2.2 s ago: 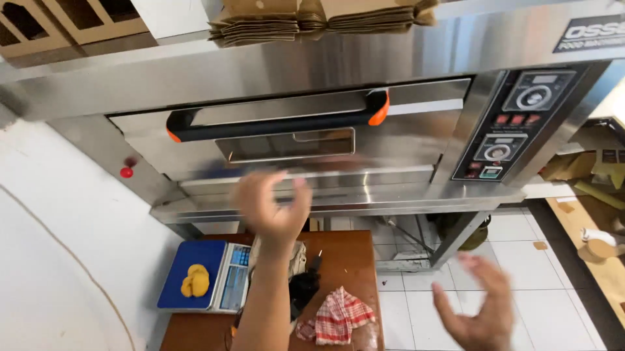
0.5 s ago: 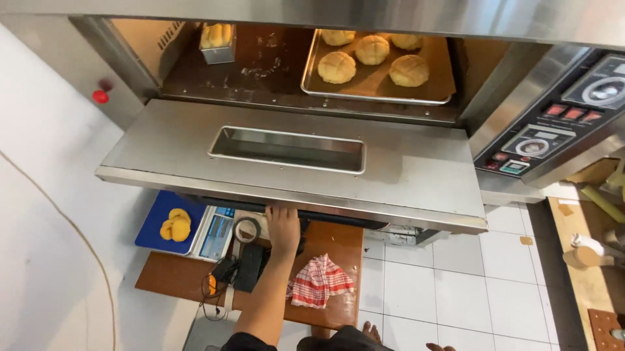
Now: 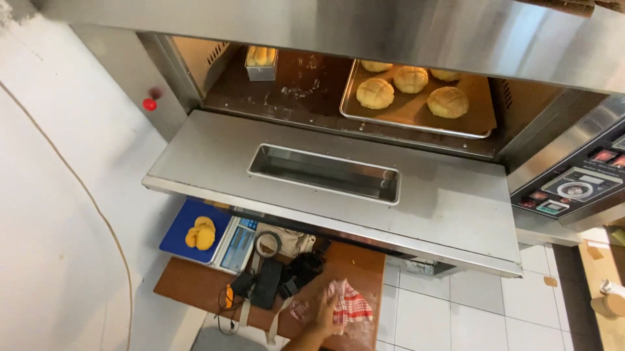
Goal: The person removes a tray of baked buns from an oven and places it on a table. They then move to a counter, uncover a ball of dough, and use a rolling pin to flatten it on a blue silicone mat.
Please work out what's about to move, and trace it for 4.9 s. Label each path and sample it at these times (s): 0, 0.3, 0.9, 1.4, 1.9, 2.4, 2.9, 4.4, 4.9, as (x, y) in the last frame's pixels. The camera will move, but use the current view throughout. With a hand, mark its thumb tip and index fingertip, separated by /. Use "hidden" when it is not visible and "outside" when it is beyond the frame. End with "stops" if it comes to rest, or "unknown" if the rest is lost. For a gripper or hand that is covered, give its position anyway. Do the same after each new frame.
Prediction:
red and white checkered cloth: (346, 305) (351, 320) (440, 201) (417, 126) (413, 129) (412, 184) (416, 268) (440, 341) outside
parchment-lined baking tray of buns: (418, 96) (418, 96) (418, 96) (422, 101) (420, 103) (422, 127) (419, 177) (435, 225) (440, 260)
golden crosshatched bun: (447, 102) (447, 102) (447, 102) (447, 102) (447, 102) (453, 161) (460, 239) (476, 292) (476, 297)
left hand: (344, 330)/(339, 287) (348, 319)/(357, 301) (366, 300)/(333, 257) unknown

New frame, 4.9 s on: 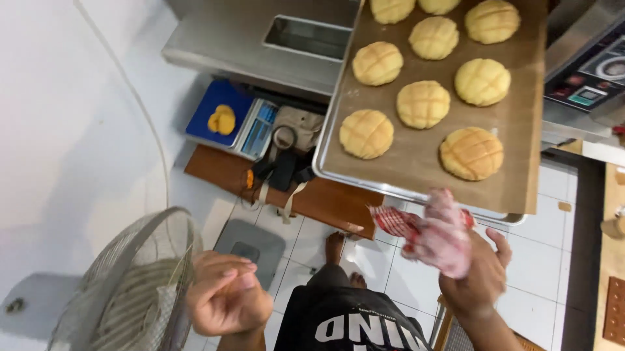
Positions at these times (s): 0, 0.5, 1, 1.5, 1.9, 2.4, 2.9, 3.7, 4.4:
red and white checkered cloth: (432, 234) (423, 247) (425, 208) (433, 195) (429, 194) (429, 189) (430, 186) (455, 243) outside
parchment-lined baking tray of buns: (435, 83) (435, 83) (441, 73) (448, 72) (443, 75) (444, 75) (443, 75) (452, 136) (423, 289)
golden crosshatched bun: (472, 153) (472, 153) (472, 153) (475, 148) (474, 150) (473, 145) (474, 143) (494, 191) (495, 331)
left hand: (243, 271)/(230, 275) (264, 252)/(254, 253) (269, 195)/(256, 196) (253, 177)/(241, 178) (250, 171)/(239, 172) (248, 179)/(237, 180) (245, 195)/(234, 193) (273, 339)/(266, 338) outside
right hand: (429, 243)/(436, 242) (432, 254)/(422, 243) (424, 222)/(428, 206) (426, 190)/(421, 193) (421, 193)/(421, 191) (421, 187)/(423, 183) (421, 184)/(427, 181) (440, 245)/(451, 239) outside

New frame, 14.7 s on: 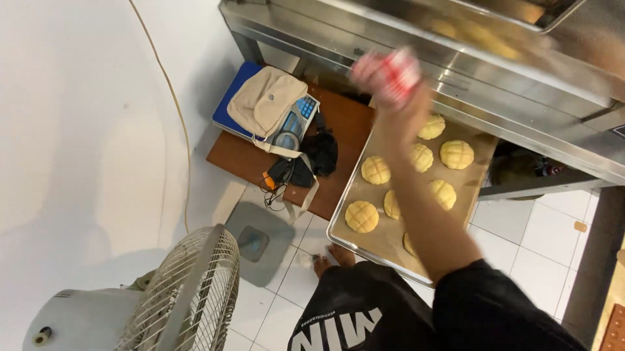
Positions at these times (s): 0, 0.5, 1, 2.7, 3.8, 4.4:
red and white checkered cloth: (388, 75) (299, 146) (305, 150) stops
golden crosshatched bun: (410, 244) (410, 244) (410, 244) (410, 244) (427, 246) (429, 246)
right hand: (420, 78)/(382, 76) (301, 209)/(311, 167) outside (367, 298)/(370, 295) (437, 251)/(440, 238) (438, 253)/(440, 240)

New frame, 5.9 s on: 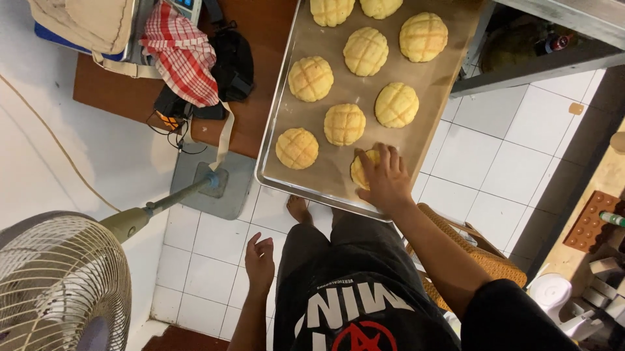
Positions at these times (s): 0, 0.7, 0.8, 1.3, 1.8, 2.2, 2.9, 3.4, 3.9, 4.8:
golden crosshatched bun: (367, 170) (366, 169) (365, 167) (399, 184) (369, 167) (374, 174) (374, 174) (374, 174) (374, 174) hidden
left hand: (268, 243)/(261, 234) (266, 247)/(258, 240) (266, 247)/(258, 240) (267, 247)/(258, 238) (264, 253)/(256, 244) (267, 250)/(260, 240) outside outside (419, 285)/(440, 259) outside
right hand: (358, 192)/(360, 151) (352, 190)/(360, 146) (353, 190)/(367, 144) (438, 187)/(376, 149) (355, 188)/(367, 141) (402, 190)/(445, 164) (376, 345)/(397, 332) (388, 347)/(395, 344) outside/(466, 349) (582, 316)/(558, 313)

